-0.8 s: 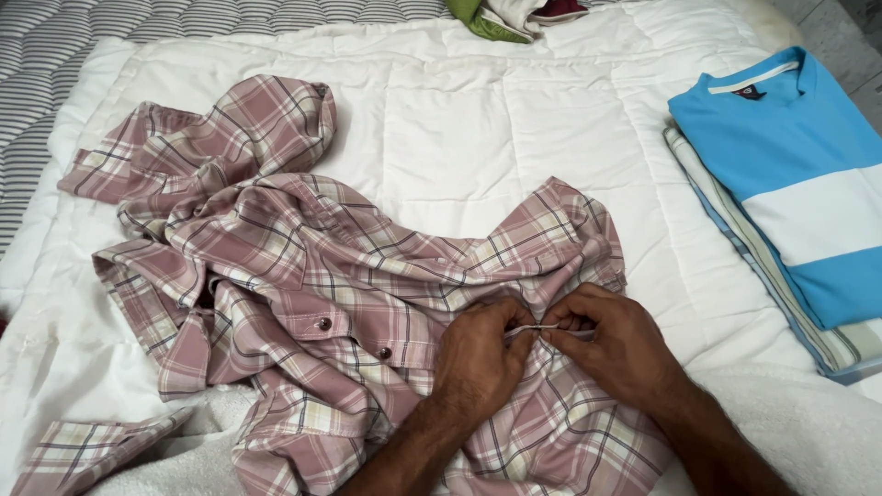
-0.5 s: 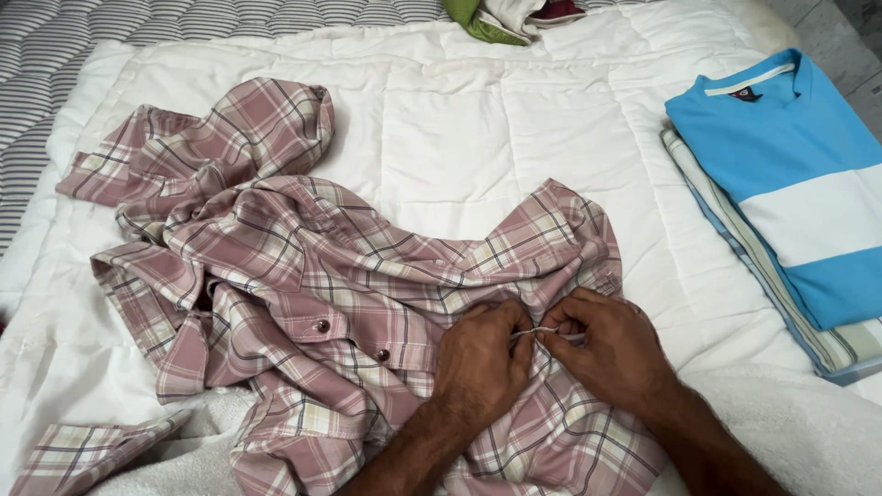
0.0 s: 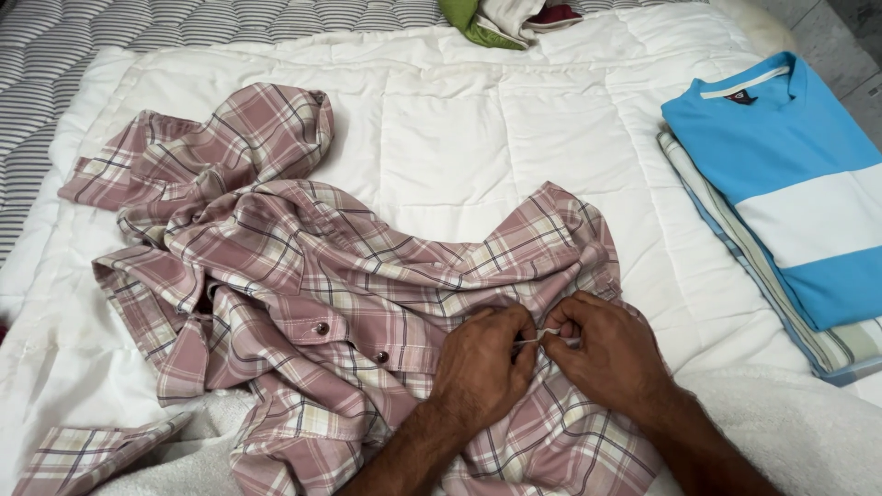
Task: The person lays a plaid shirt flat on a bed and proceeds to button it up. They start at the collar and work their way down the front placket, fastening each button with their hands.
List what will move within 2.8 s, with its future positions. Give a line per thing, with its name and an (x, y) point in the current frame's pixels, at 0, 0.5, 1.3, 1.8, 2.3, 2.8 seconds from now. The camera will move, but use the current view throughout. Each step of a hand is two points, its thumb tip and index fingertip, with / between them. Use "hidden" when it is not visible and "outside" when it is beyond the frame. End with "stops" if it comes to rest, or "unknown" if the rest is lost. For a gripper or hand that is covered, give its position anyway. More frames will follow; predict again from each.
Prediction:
left hand: (526, 343)/(524, 336) (535, 337)/(529, 332) (532, 342)/(532, 336) (544, 364)/(540, 350) (527, 349)/(530, 336) (511, 323)/(511, 322)
right hand: (545, 341)/(557, 332) (551, 343)/(552, 333) (562, 340)/(555, 332) (574, 318)/(625, 274) (597, 300)/(612, 278) (545, 316)/(600, 251)

